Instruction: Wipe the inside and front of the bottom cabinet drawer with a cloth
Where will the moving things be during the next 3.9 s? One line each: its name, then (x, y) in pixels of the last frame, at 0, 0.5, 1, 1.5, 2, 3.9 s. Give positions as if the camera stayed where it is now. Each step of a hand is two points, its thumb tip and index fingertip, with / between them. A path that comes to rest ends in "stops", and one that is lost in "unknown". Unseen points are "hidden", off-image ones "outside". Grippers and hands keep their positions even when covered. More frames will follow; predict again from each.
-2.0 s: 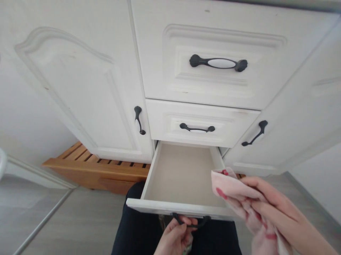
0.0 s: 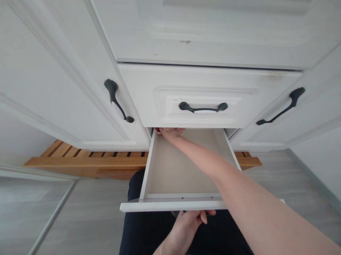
pink cloth with red print: (163, 131) (201, 132) (213, 139) (209, 144) (167, 138) (188, 137)
right hand: (160, 132)/(158, 128) (204, 129)/(199, 127) (213, 145)/(215, 141) (206, 141)/(207, 137) (164, 137)/(160, 131) (195, 145)/(183, 135)

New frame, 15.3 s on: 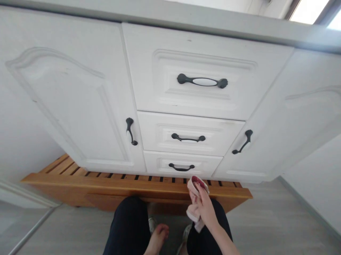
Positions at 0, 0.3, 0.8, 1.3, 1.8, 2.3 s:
pink cloth with red print: hidden (190, 229) (207, 237) (183, 233) (177, 233) (194, 240)
left hand: (168, 228)/(167, 229) (167, 217)/(165, 210) (177, 219)/(199, 246) (162, 209)/(162, 205) (157, 218)/(161, 207) (183, 238)/(175, 239)

